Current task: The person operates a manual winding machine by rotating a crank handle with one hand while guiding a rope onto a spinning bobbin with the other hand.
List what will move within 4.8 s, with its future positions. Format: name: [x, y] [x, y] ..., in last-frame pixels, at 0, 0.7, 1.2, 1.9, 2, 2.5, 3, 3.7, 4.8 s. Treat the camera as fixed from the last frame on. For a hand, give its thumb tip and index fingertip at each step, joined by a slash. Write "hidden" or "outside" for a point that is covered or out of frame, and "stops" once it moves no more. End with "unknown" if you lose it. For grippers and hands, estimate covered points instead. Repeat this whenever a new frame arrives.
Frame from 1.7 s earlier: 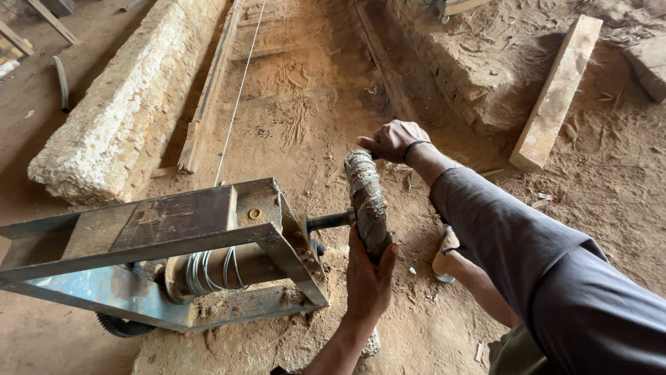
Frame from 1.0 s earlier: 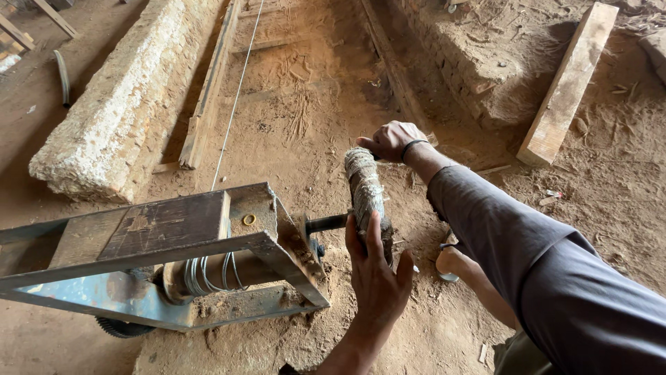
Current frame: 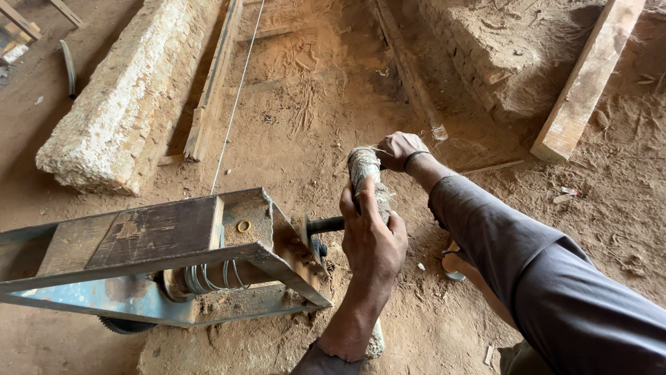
rope-wrapped crank wheel with handle: [369, 200] [369, 210] [372, 222] [371, 220] [368, 219] [369, 213] [368, 216] [363, 218] [361, 224]
left hand: [391, 210]/[363, 172] [384, 196]/[362, 155] [380, 176]/[355, 146] [380, 185]/[340, 152] [380, 196]/[343, 156] [382, 209]/[345, 167] [376, 201]/[342, 168] [389, 212]/[346, 175] [356, 185]/[337, 160]
right hand: [379, 155]/[385, 158] [380, 163]/[389, 166] [387, 181]/[394, 188] [384, 192]/[395, 200] [382, 201]/[394, 201] [389, 210]/[394, 208] [394, 233]/[400, 235] [390, 250]/[400, 258] [386, 260]/[404, 275]

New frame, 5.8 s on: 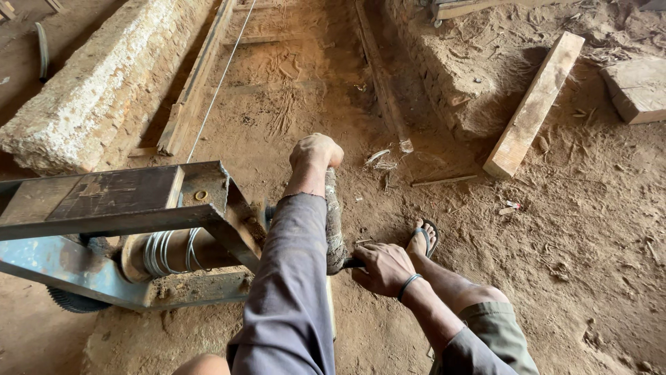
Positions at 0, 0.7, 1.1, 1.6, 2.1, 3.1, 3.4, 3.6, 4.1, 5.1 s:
rope-wrapped crank wheel with handle: [331, 208] [334, 206] [336, 206] [338, 204] [340, 204] [323, 197] [321, 203] stops
left hand: [327, 159]/[316, 156] [333, 158]/[326, 162] [337, 156]/[331, 161] [341, 155]/[334, 160] [340, 154]/[334, 154] [314, 151]/[307, 144] [277, 310]/[260, 313] [266, 334]/[231, 346] [259, 345]/[233, 353] [264, 350]/[227, 359]
right hand: [355, 269]/[362, 264] [356, 262]/[361, 255] [356, 262]/[366, 254] [360, 252]/[370, 246] [356, 232]/[371, 232] [338, 202]/[360, 207] [337, 194]/[363, 207] [338, 191]/[363, 205] [330, 185]/[359, 194] [333, 181]/[359, 184]

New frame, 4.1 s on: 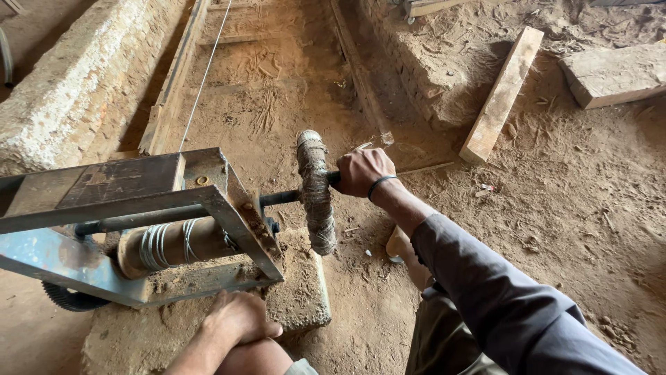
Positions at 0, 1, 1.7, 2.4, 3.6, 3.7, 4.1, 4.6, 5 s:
rope-wrapped crank wheel with handle: [316, 193] [320, 194] [322, 195] [331, 186] [342, 182] [342, 182] [337, 181] [336, 182] [332, 194]
left hand: [271, 327]/[247, 335] [276, 330]/[242, 340] [322, 227]/[299, 220] [347, 219]/[331, 203] [365, 219]/[328, 189] [367, 217]/[332, 186] [366, 207]/[338, 171] [356, 184]/[332, 142] [346, 177]/[328, 132]
right hand: [330, 173]/[357, 180] [333, 170]/[356, 172] [333, 162]/[353, 160] [335, 148]/[355, 146] [350, 143]/[357, 143] [350, 144]/[356, 143] [344, 153]/[350, 147] [346, 160]/[350, 159] [345, 164]/[347, 165]

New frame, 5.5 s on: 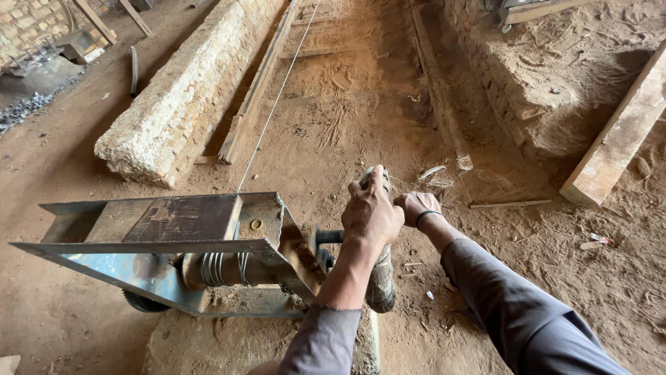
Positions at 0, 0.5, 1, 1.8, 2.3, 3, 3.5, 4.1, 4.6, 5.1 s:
rope-wrapped crank wheel with handle: [377, 240] [372, 238] [374, 228] [376, 230] [375, 231] [375, 229] [371, 225] [365, 231] [364, 232] [373, 240]
left hand: [386, 208]/[372, 163] [385, 193]/[369, 156] [391, 247]/[357, 205] [390, 241]/[354, 205] [392, 246]/[354, 212] [392, 250]/[355, 216] [392, 249]/[357, 216] [393, 238]/[356, 201] [370, 215]/[351, 175] [374, 207]/[357, 167]
right hand: [398, 213]/[400, 213] [391, 219]/[404, 226] [393, 221]/[402, 225] [390, 246]/[401, 245] [390, 254]/[403, 256] [395, 267]/[406, 268] [397, 273]/[408, 273] [394, 286]/[406, 288] [392, 289]/[398, 285] [405, 311]/[405, 291]

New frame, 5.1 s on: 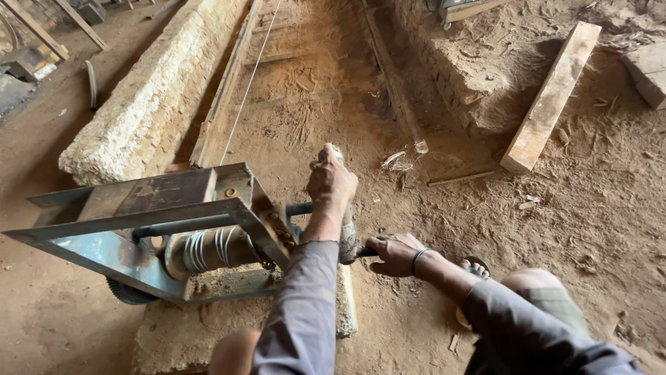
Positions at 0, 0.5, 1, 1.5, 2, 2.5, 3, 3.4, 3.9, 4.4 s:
left hand: [340, 178]/[323, 146] [337, 175]/[323, 146] [338, 166]/[331, 166] [343, 165]/[334, 162] [347, 166]/[341, 170] [349, 159]/[338, 161] [333, 240]/[324, 233] [343, 252]/[342, 256] [345, 242]/[347, 250] [344, 228]/[349, 240]
right hand: [373, 268]/[372, 253] [367, 266]/[369, 254] [368, 250]/[375, 247] [375, 219]/[386, 232] [388, 197]/[391, 202] [392, 193]/[395, 200] [389, 194]/[392, 198] [392, 190]/[395, 195] [381, 183]/[388, 188] [376, 175]/[385, 181]

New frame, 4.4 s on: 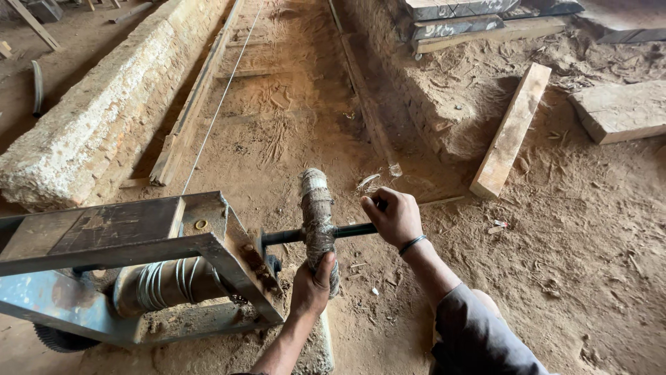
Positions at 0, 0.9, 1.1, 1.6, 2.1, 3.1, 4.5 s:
left hand: [329, 258]/[332, 268] [329, 241]/[320, 244] [337, 249]/[307, 240] [337, 264]/[305, 229] [337, 281]/[306, 248] [342, 271]/[306, 241] [347, 228]/[320, 189]
right hand: [363, 199]/[372, 205] [362, 178]/[373, 183] [360, 171]/[371, 177] [361, 154]/[370, 160] [356, 146]/[364, 153] [357, 145]/[364, 150] [355, 165]/[360, 172]

